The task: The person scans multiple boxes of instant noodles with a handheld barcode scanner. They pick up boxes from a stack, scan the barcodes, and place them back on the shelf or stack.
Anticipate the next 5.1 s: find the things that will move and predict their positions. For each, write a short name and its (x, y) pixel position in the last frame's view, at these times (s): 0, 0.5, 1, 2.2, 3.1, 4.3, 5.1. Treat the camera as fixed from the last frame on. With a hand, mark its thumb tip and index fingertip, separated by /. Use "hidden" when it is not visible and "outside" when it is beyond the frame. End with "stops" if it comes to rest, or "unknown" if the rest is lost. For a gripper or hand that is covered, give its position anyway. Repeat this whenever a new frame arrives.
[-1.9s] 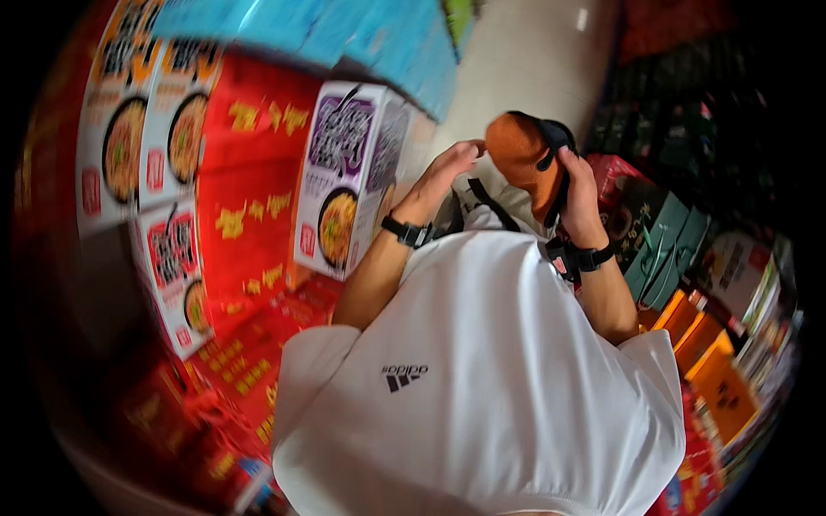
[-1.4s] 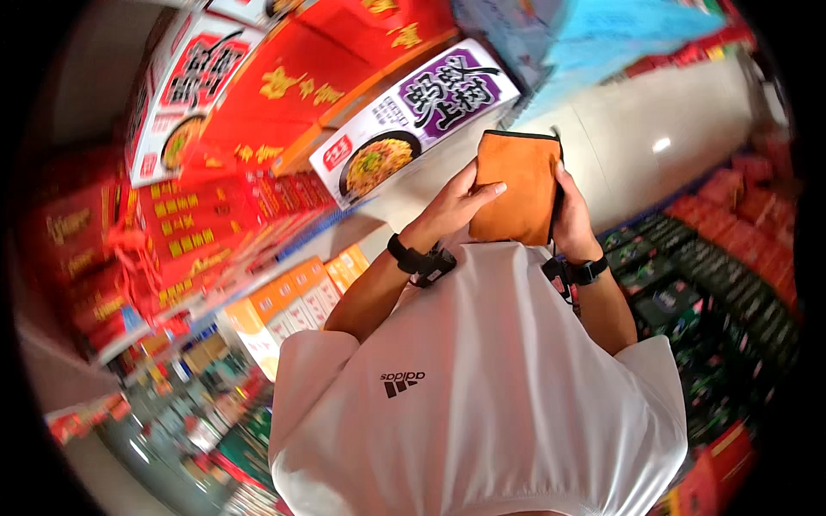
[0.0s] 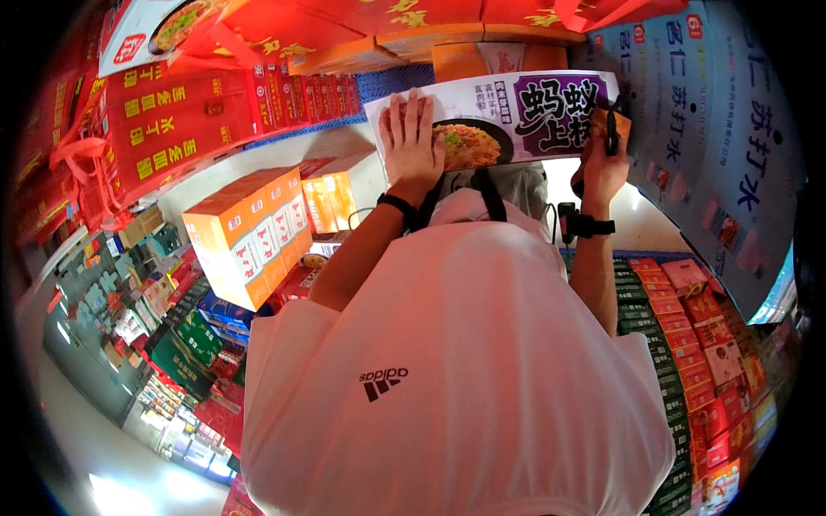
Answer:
purple and white noodle box: (493, 121) (488, 118) (512, 113) (490, 99) (492, 106) (492, 106) (509, 101)
orange cloth with black backing: (607, 139) (598, 86) (500, 118) (616, 95) (447, 125) (560, 100) (599, 230)
left hand: (438, 135)/(429, 98) (435, 134)/(425, 99) (431, 131)/(427, 97) (390, 112)/(380, 91) (393, 177)/(390, 164) (363, 160)/(368, 172) (488, 144)/(537, 81)
right hand: (596, 129)/(605, 127) (595, 71)/(610, 68) (480, 141)/(473, 109) (608, 89)/(626, 85) (440, 157)/(425, 126) (557, 104)/(571, 83) (608, 233)/(610, 217)

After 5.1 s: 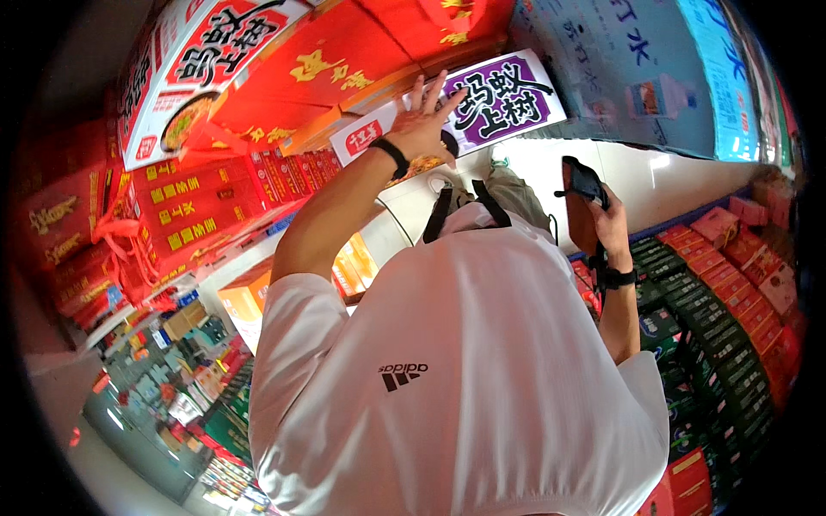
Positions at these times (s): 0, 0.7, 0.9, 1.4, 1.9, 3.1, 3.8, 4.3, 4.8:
purple and white noodle box: (452, 119) (457, 119) (457, 121) (461, 131) (451, 125) (459, 122) (473, 138) (461, 152) (454, 153)
orange cloth with black backing: (582, 201) (565, 187) (535, 192) (500, 216) (529, 159) (464, 171) (420, 176) (451, 167) (376, 177)
left hand: (448, 163)/(465, 91) (445, 164)/(465, 101) (440, 162)/(464, 99) (426, 165)/(460, 113) (411, 159)/(436, 116) (404, 155)/(428, 115) (426, 147)/(446, 113) (433, 141)/(458, 116) (428, 137)/(456, 116)
right hand: (591, 200)/(587, 185) (566, 198)/(569, 194) (538, 193)/(536, 194) (502, 211)/(497, 213) (512, 162)/(523, 157) (455, 169)/(459, 164) (423, 173)/(412, 170) (453, 167)/(449, 160) (395, 174)/(381, 179)

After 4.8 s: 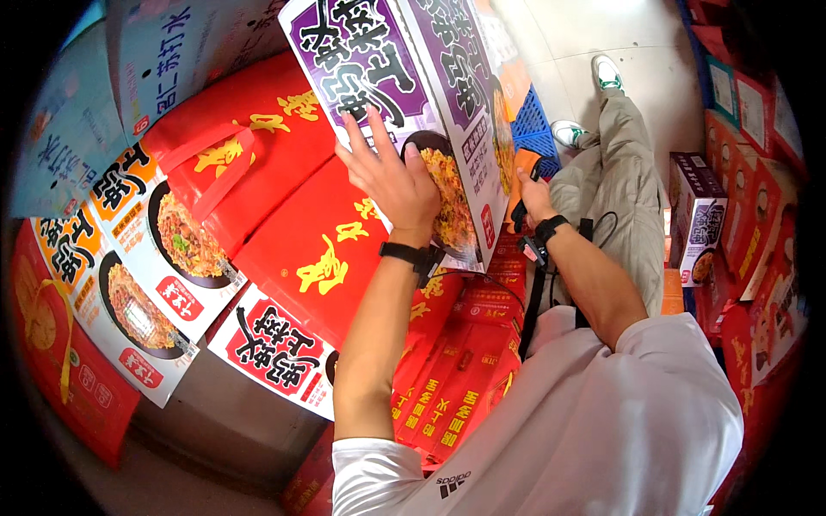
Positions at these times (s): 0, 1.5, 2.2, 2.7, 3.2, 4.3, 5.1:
purple and white noodle box: (413, 119) (360, 213) (340, 300) (410, 194) (420, 147) (412, 157) (447, 84)
orange cloth with black backing: (523, 184) (361, 12) (463, 336) (483, 272) (440, 217) (463, 242) (491, 305)
left hand: (412, 146)/(371, 112) (433, 112)/(384, 99) (470, 363)/(447, 317) (484, 279)/(493, 245) (432, 223)/(437, 192) (469, 245)/(464, 217) (484, 340)/(483, 303)
right hand: (519, 162)/(531, 175) (301, 7)/outside (416, 337)/(416, 316) (440, 222)/(391, 227) (422, 175)/(383, 180) (425, 174)/(380, 185) outside

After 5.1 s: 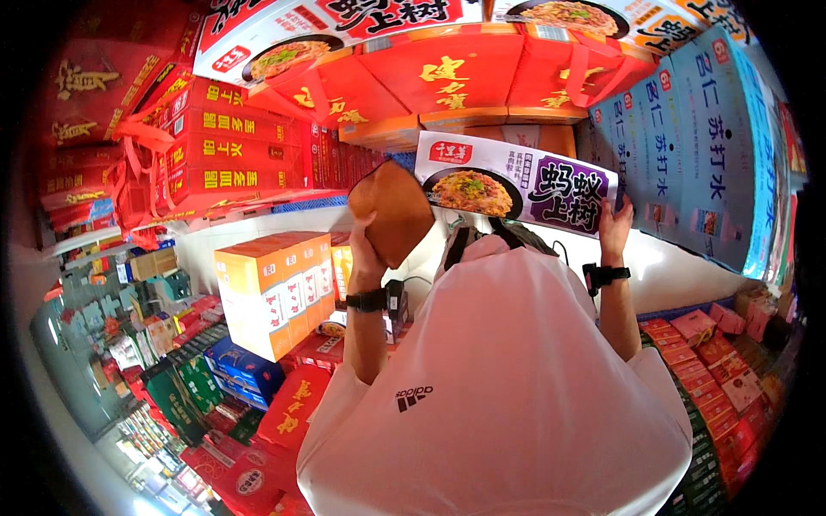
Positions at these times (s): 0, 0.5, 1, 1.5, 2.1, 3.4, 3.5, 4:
purple and white noodle box: (516, 184) (520, 184) (514, 182) (514, 203) (508, 207) (505, 183) (505, 180) (505, 202)
orange cloth with black backing: (392, 212) (435, 172) (433, 140) (432, 166) (419, 176) (429, 231) (431, 230) (447, 249)
left hand: (368, 211)/(380, 195) (420, 157)/(418, 150) (409, 117)/(424, 120) (413, 138)/(419, 138) (393, 157)/(394, 150) (403, 211)/(411, 208) (407, 213)/(414, 210) (426, 235)/(436, 238)
right hand: (605, 200)/(624, 196) (599, 198)/(605, 197) (600, 173)/(607, 170) (602, 187)/(614, 189) (595, 174)/(616, 175) (589, 207)/(585, 210) (587, 210)/(582, 215) (582, 228)/(577, 235)

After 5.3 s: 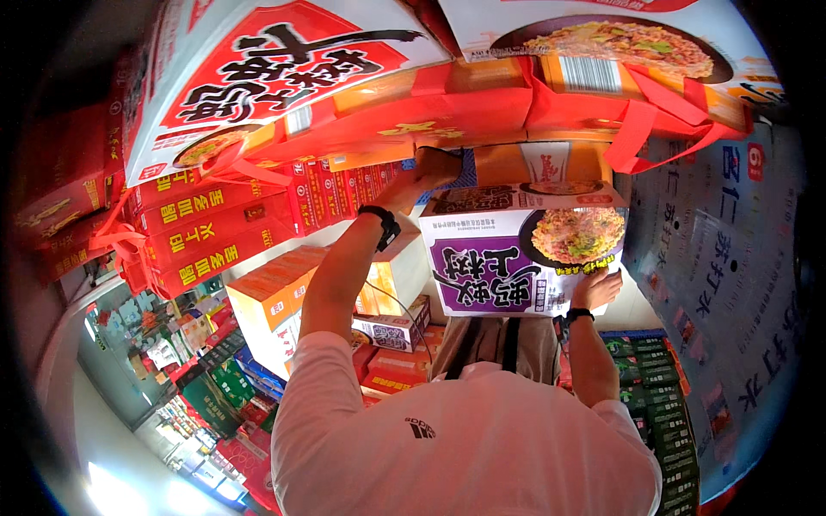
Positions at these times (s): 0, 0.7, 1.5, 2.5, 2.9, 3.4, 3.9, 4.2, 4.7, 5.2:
purple and white noodle box: (523, 252) (538, 250) (534, 250) (539, 229) stops
orange cloth with black backing: (439, 165) (558, 181) (510, 192) (464, 230) (484, 229) (475, 216) (530, 281) (546, 222) (601, 179) (584, 293)
left hand: (439, 180)/(440, 175) (552, 198)/(553, 189) (504, 214)/(503, 205) (462, 260)/(471, 236) (496, 254)/(506, 228) (481, 245)/(486, 217) (537, 306)/(547, 276) (562, 246)/(568, 213) (619, 204)/(625, 172) (587, 321)/(601, 301)
right hand: (606, 266)/(618, 270) (603, 268)/(615, 271) (601, 266)/(612, 270) (602, 299)/(601, 297) (615, 318)/(612, 315) (615, 290)/(625, 282) (616, 291)/(624, 282) (613, 294)/(621, 282) (621, 298)/(618, 284) (635, 287)/(618, 280)

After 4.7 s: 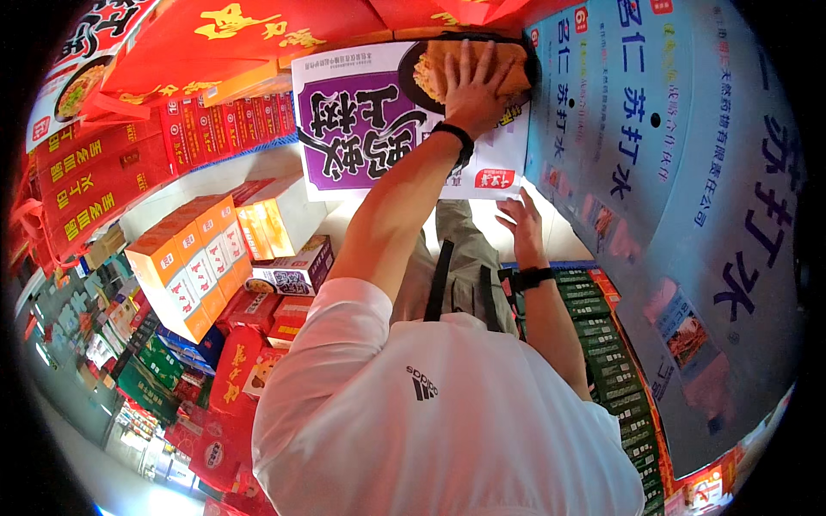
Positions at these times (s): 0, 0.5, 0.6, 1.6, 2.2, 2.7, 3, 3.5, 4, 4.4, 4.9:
purple and white noodle box: (413, 123) (413, 123) (413, 123) (413, 123) (413, 123) (413, 123) (410, 113) (409, 110) (416, 112) (407, 114) (431, 133)
orange cloth with black backing: (480, 68) (474, 194) (472, 186) (476, 189) (408, 231) (456, 186) (512, 209) (490, 192) (475, 186) (469, 197) (520, 151)
left hand: (506, 93)/(510, 60) (482, 226)/(496, 202) (472, 218)/(485, 190) (460, 195)/(472, 189) (339, 238)/(387, 201) (362, 165)/(371, 163) (329, 162)/(334, 164) (322, 177)/(323, 177) (378, 121)/(391, 101) (494, 68)/(497, 47) (493, 82)/(495, 58)
right hand: (520, 198)/(519, 187) (538, 188)/(518, 184) (534, 188)/(517, 183) (504, 209)/(491, 207) (477, 169)/(417, 186) (485, 181)/(474, 164) (540, 208)/(528, 189) (513, 191)/(503, 187) (490, 196)/(489, 190) (476, 211)/(477, 203) (508, 168)/(510, 162)

